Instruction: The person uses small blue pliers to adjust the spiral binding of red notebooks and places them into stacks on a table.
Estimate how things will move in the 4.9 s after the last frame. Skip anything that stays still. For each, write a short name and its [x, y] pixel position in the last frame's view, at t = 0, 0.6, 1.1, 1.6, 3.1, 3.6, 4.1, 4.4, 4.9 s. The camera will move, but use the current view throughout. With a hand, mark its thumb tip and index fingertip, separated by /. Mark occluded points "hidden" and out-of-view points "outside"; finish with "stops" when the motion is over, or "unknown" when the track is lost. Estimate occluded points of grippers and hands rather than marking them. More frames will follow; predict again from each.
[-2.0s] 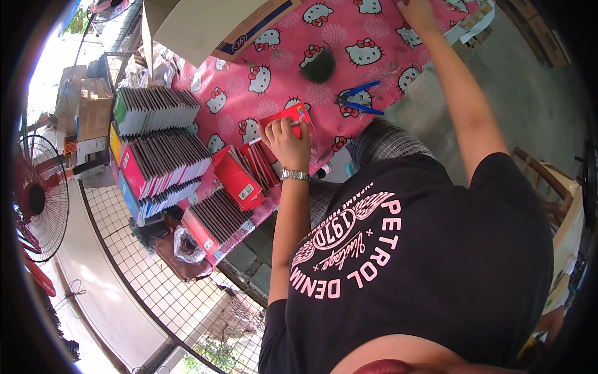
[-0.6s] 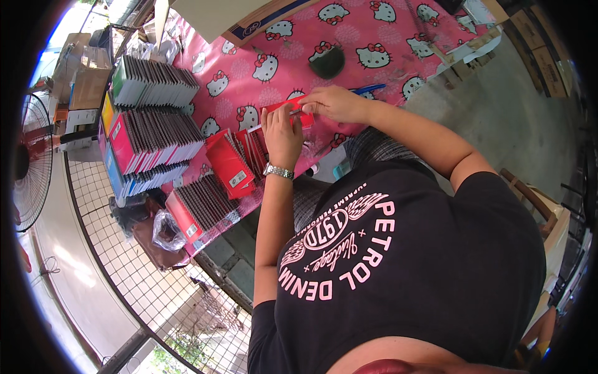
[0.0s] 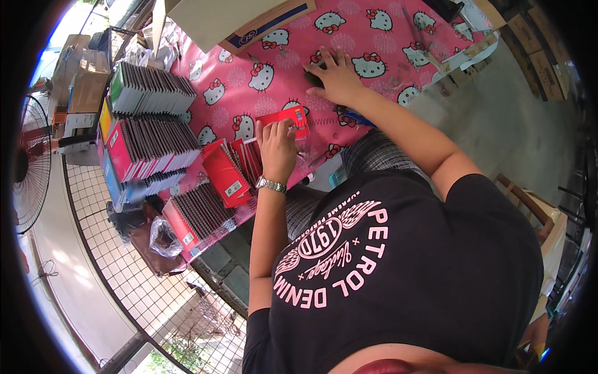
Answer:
small blue pliers: [357, 117] [357, 117] [357, 117] [357, 117] [357, 117] [329, 128] [285, 147] [283, 148] [293, 155]
dark green pad: [316, 75] [296, 113] [294, 112] [282, 113] [326, 69] stops
red spiral notebook: [278, 132] [279, 133] [282, 134] [276, 135] [278, 125] [284, 119] [282, 114] [281, 115] [277, 121]
left hand: [297, 132]/[290, 123] [297, 132]/[282, 124] [300, 132]/[283, 124] [279, 134]/[267, 128] [273, 131]/[266, 128] [269, 136]/[266, 134] [270, 135]/[267, 139] [269, 138]/[264, 136] [259, 148]/[256, 144]
right hand: [312, 86]/[309, 64] [305, 114]/[290, 115] [303, 113]/[288, 114] [288, 116]/[275, 117] [282, 123]/[277, 119] [322, 109]/[318, 92] [292, 152]/[283, 131] [289, 154]/[281, 134] [286, 146]/[285, 148]

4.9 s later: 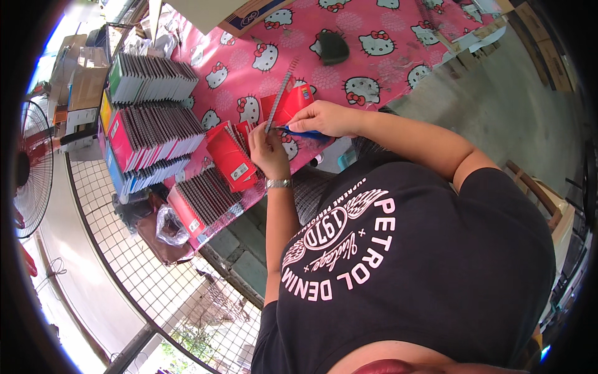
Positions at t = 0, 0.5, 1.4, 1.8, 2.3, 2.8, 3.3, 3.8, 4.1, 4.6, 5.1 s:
small blue pliers: [301, 133] [356, 85] stops
dark green pad: [333, 48] [333, 48] [333, 48] [333, 48] [333, 48] [333, 48] [305, 78] [300, 88] [302, 87] [300, 87] [282, 92]
red spiral notebook: [283, 101] [233, 144] [219, 145] stops
left hand: [265, 130]/[261, 125] [224, 159]/[212, 161] [292, 102]/[287, 94] [295, 100]/[287, 95] [296, 98]/[292, 90] [303, 103]/[295, 90] [299, 109]/[285, 100] [302, 109]/[283, 100] [300, 108]/[283, 98] [296, 105]/[281, 97] [274, 108]/[267, 101]
right hand: [293, 127]/[292, 129] [400, 13]/[402, 9] [318, 85]/[310, 81] [318, 89]/[309, 87] [314, 86]/[307, 84] [307, 97]/[301, 86] [322, 82]/[312, 78] [310, 89]/[296, 90] [311, 91]/[300, 90] [310, 77]/[309, 81] [294, 77]/[293, 84]

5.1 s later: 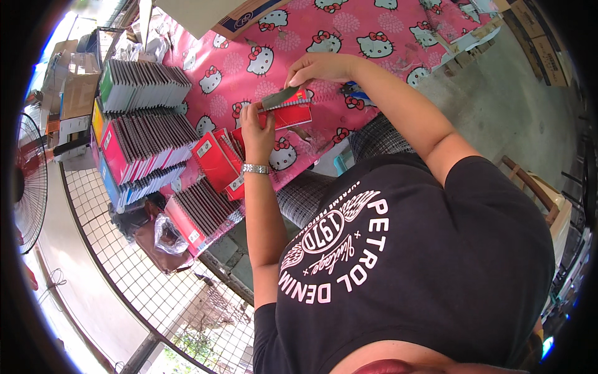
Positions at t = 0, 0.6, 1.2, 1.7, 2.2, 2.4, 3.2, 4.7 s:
small blue pliers: [354, 91] [354, 91] [300, 126] [303, 134] [379, 67] stops
dark green pad: [279, 97] [295, 52] [321, 46] stops
red spiral notebook: [284, 105] [281, 101] [289, 95] [279, 96] [218, 161] [213, 173] stops
red spiral notebook: [290, 116] [290, 116] [290, 116] [290, 116] [290, 116] [289, 108] [293, 111] [280, 107]
left hand: [270, 113]/[263, 106] [268, 112]/[261, 107] [271, 115]/[266, 110] [260, 127]/[255, 118] [218, 141]/[216, 131] [288, 125]/[284, 106] [283, 118]/[283, 104] [297, 105]/[295, 96]
right hand: [292, 82]/[291, 89] [307, 65]/[305, 55] [312, 135]/[303, 108] [303, 131]/[298, 122] [403, 15]/[409, 4] [422, 14]/[424, 4] [348, 79]/[339, 64] [307, 93]/[300, 87]

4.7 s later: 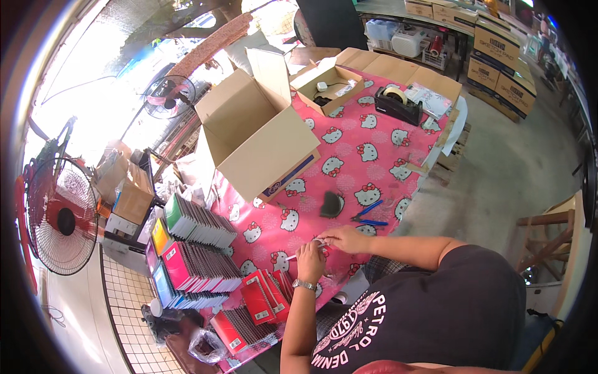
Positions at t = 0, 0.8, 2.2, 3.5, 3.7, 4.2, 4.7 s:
dark green pad: [331, 205] [331, 205] [331, 205] [332, 245] [331, 238] [331, 242] [324, 244]
red spiral notebook: [306, 251] [313, 253] [315, 254] [322, 253] stops
right hand: [325, 241]/[320, 236] [333, 245]/[329, 242] [335, 243]/[326, 232] [339, 243]/[332, 243] [337, 240]/[332, 239] [331, 238]/[327, 242] [328, 240]/[322, 244]

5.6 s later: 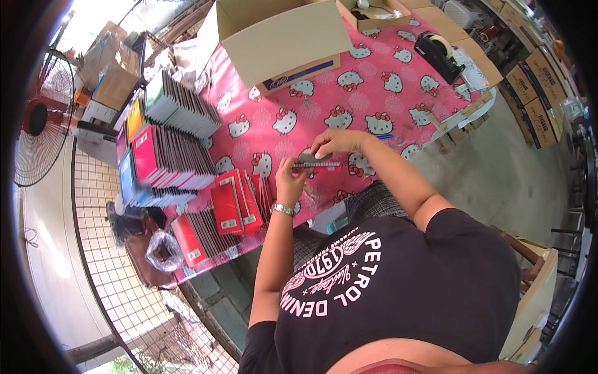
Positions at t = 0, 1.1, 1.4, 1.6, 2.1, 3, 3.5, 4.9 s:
small blue pliers: [381, 137] [307, 185] [306, 182] [308, 177] [279, 195] [341, 163] [341, 163] [268, 172]
dark green pad: [313, 158] [356, 104] [356, 104] [356, 104] [356, 104] [356, 104] [356, 104] hidden
red spiral notebook: [316, 167] [312, 156] [312, 153] [314, 153] [230, 171] [222, 205] [239, 207] [232, 199]
left hand: [309, 169]/[300, 163] [300, 166]/[293, 169] [301, 168]/[294, 168] [301, 169]/[296, 164] [221, 197]/[214, 194] [223, 202]/[211, 195] [221, 187]/[220, 191] [242, 194]/[213, 185]
right hand: [320, 157]/[310, 157] [317, 195]/[313, 169] [315, 192]/[313, 168] [317, 187]/[315, 165] [293, 201]/[283, 189] [298, 190]/[295, 172] [246, 203]/[258, 196] [270, 185]/[272, 179]

